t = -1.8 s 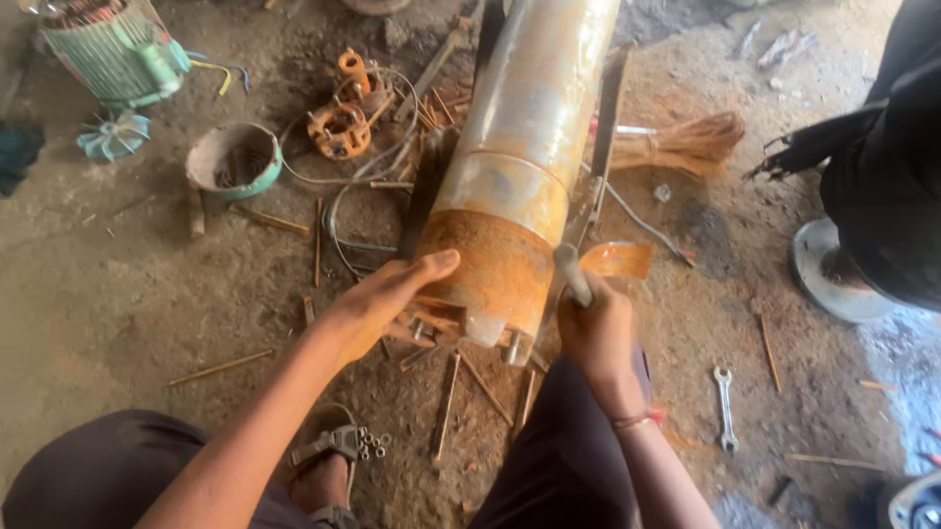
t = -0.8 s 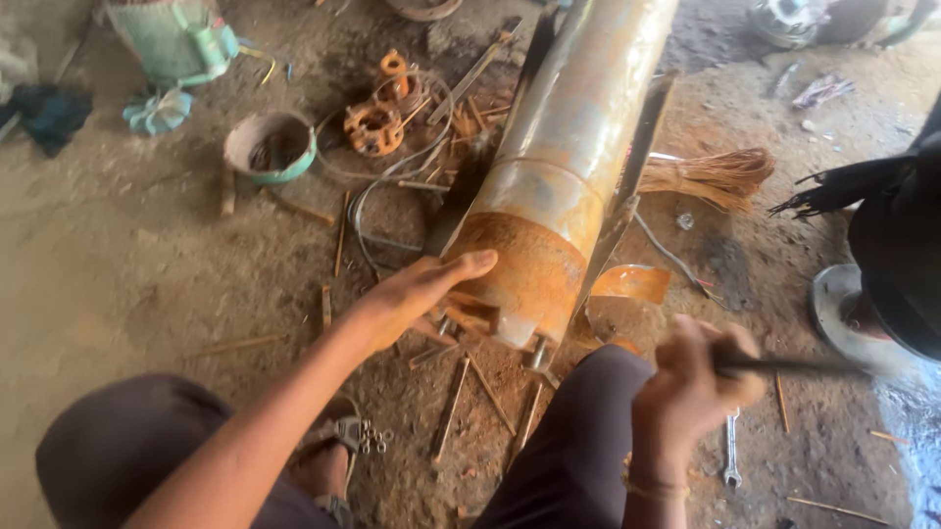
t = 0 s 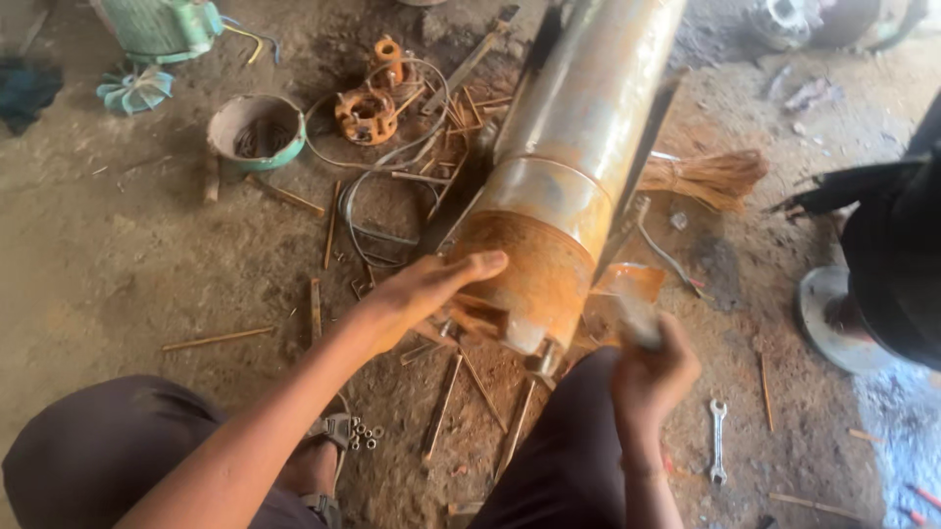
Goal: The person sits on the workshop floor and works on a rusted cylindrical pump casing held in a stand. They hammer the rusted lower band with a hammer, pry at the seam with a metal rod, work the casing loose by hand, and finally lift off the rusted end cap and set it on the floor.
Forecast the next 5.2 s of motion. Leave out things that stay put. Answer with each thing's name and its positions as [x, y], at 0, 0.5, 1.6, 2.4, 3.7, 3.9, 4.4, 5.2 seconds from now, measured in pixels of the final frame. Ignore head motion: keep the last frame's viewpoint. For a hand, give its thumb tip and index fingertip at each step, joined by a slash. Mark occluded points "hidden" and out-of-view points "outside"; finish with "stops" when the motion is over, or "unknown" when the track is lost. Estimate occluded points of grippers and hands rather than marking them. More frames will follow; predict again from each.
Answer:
short thick steel rod: [638, 323] [647, 325] [597, 313] [642, 312] hidden hidden [522, 412] [590, 347]
left hand: [498, 263]/[487, 271] [503, 266]/[482, 262] [485, 268]/[473, 280] [491, 272]/[485, 296] [539, 331]/[515, 304] [522, 311]/[524, 289] [523, 301]/[455, 345] [486, 259]/[424, 282]
right hand: [614, 318]/[622, 333] [624, 311]/[633, 333] [603, 323]/[610, 330] [590, 335]/[590, 353] [506, 434]/[503, 441] [499, 435]/[495, 441] [522, 430]/[526, 441] [586, 353]/[587, 355]

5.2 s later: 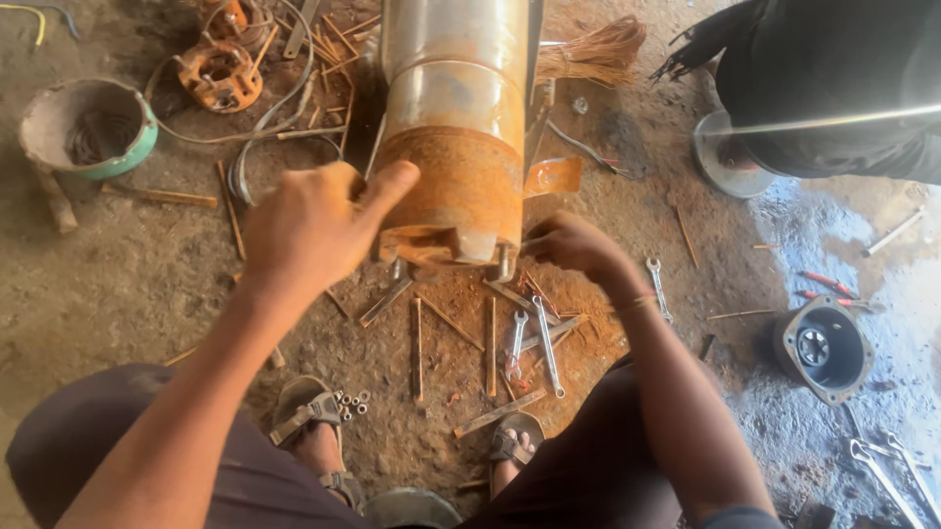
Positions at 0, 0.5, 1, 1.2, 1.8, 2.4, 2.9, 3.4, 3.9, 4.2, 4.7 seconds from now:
left hand: [407, 180]/[352, 226] [382, 165]/[333, 179] [373, 162]/[326, 179] [376, 160]/[331, 177] [364, 164]/[327, 185] [366, 160]/[330, 187] [354, 163]/[317, 208] [350, 159]/[316, 203] [347, 159]/[308, 210] [340, 157]/[296, 216] [335, 154]/[307, 193]
right hand: [527, 249]/[529, 251] [520, 248]/[528, 261] [532, 243]/[537, 261] [538, 249]/[548, 264] [528, 248]/[535, 264] [540, 253]/[542, 269] [541, 250]/[542, 264] [539, 251]/[541, 264] [539, 244]/[541, 261] [537, 246]/[536, 259] [532, 258]/[530, 265]

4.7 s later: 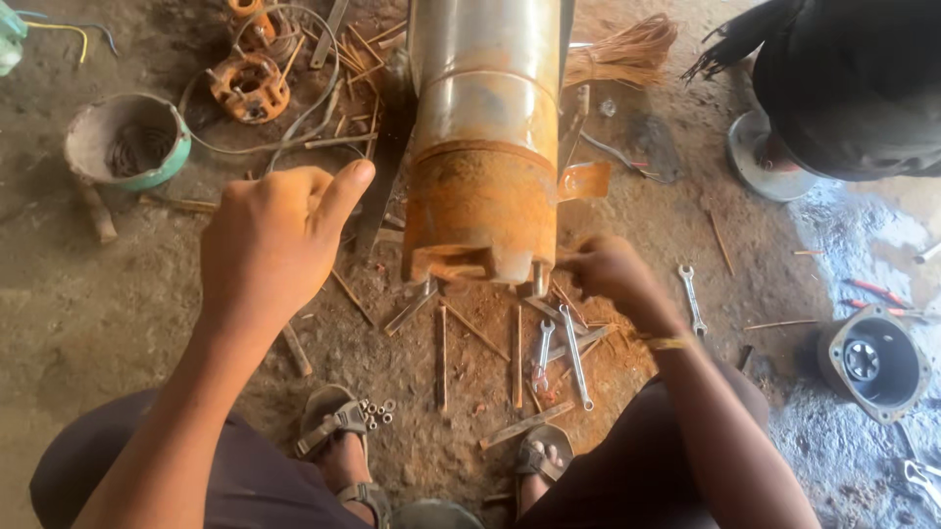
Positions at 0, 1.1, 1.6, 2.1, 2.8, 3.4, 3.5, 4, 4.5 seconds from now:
short thick steel rod: [562, 260] [555, 279] [534, 325] [509, 382] stops
left hand: [366, 171]/[338, 208] [363, 170]/[324, 235] [415, 193]/[390, 242] [467, 186]/[457, 221] [455, 197]/[443, 210] [409, 197]/[439, 211] [416, 202]/[440, 214] [443, 206]/[447, 217] [452, 213]/[449, 215]
right hand: [561, 268]/[558, 275] [563, 262]/[560, 273] [540, 294]/[540, 291] [572, 213]/[500, 222] [530, 205]/[471, 194] [510, 229]/[485, 210] [514, 233]/[488, 213] [545, 223]/[489, 216] [540, 216]/[489, 203]

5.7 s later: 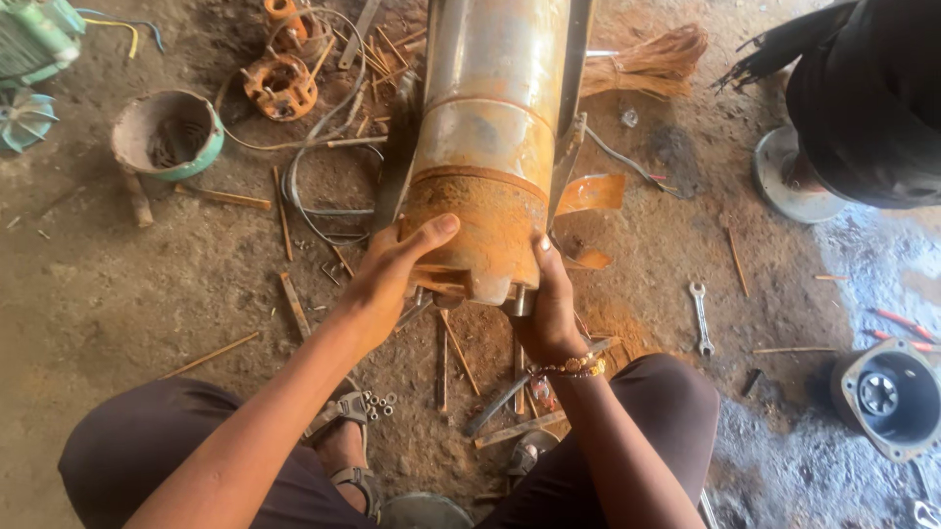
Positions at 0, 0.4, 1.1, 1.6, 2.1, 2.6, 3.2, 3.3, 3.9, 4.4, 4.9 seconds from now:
short thick steel rod: [500, 401] [500, 401] [503, 409] [500, 329] [568, 266] [569, 266] [570, 264] [568, 259] [551, 272] [593, 258] [595, 282]
left hand: [448, 229]/[451, 216] [450, 226]/[449, 210] [450, 225]/[455, 205] [453, 204]/[467, 199] [436, 172]/[439, 168] [416, 144]/[389, 149] [395, 149]/[406, 171] [387, 148]/[399, 159] [401, 162]/[398, 163] [445, 305]/[418, 207] [401, 287]/[393, 220]
right hand: [545, 235]/[504, 220] [549, 239]/[512, 226] [499, 389]/[519, 396] [496, 310]/[493, 322] [559, 275]/[563, 280] [561, 242]/[554, 245] [573, 257]/[576, 275] [573, 262]/[570, 277] [554, 256]/[551, 273] [597, 270]/[580, 279] [515, 251]/[518, 263]

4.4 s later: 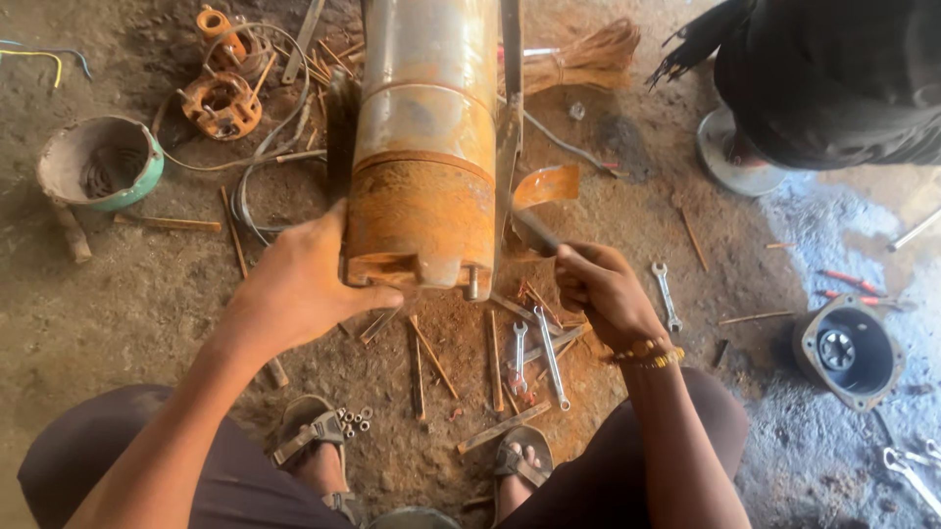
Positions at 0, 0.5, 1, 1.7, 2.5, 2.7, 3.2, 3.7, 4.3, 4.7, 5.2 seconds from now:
short thick steel rod: [547, 240] [558, 266] [549, 255] [506, 242] [517, 236] [490, 228] [520, 217] [532, 198] [559, 120] [525, 136] [392, 172]
left hand: [404, 301]/[368, 206] [358, 289]/[344, 222] [353, 293]/[343, 212] [358, 291]/[355, 207] [360, 288]/[354, 202] [360, 288]/[353, 203] [376, 275]/[361, 201] [397, 289]/[372, 241] [323, 281]/[300, 255] [283, 280]/[264, 246] [186, 279]/[184, 283]
right hand: [554, 252]/[539, 264] [475, 247]/[480, 258] [453, 244]/[465, 259] [475, 233]/[471, 245] [500, 227]/[501, 246] [500, 224]/[496, 247] [513, 224]/[515, 235] [590, 174]/[594, 182] [573, 122]/[578, 134] [579, 95]/[588, 102] [532, 58]/[552, 45]

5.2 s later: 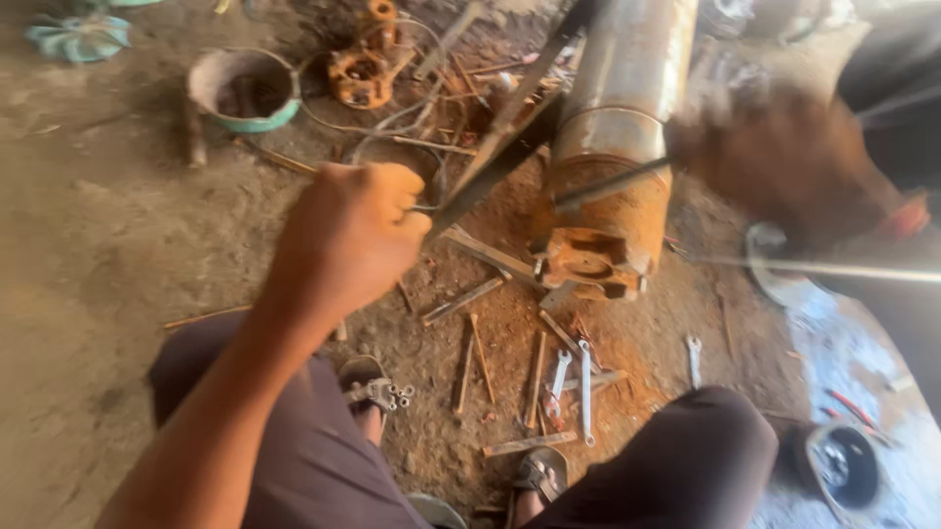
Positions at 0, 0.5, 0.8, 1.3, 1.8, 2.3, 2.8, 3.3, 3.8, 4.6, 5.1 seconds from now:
short thick steel rod: [625, 179] [583, 61] [533, 60] [544, 197] [599, 165] [748, 175] [650, 283] [707, 267] [544, 362] [578, 334] [578, 334]
left hand: [416, 210]/[407, 213] [167, 108]/[192, 63] [152, 105]/[173, 62] [198, 93]/[219, 69] [273, 104]/[293, 86] [345, 119]/[360, 103] [403, 143]/[411, 136] [528, 237]/[487, 195] [572, 209]/[527, 221] [571, 230]/[537, 241] [577, 230]/[549, 226]
right hand: [712, 132]/[729, 128] [618, 93]/[614, 90] [578, 85]/[571, 85] [601, 134]/[588, 123] [627, 132]/[638, 128] [719, 193]/[737, 218] [685, 282]/[688, 292] [649, 299]/[661, 319] [563, 345]/[574, 359] [627, 245]/[583, 229] [625, 253]/[583, 236]

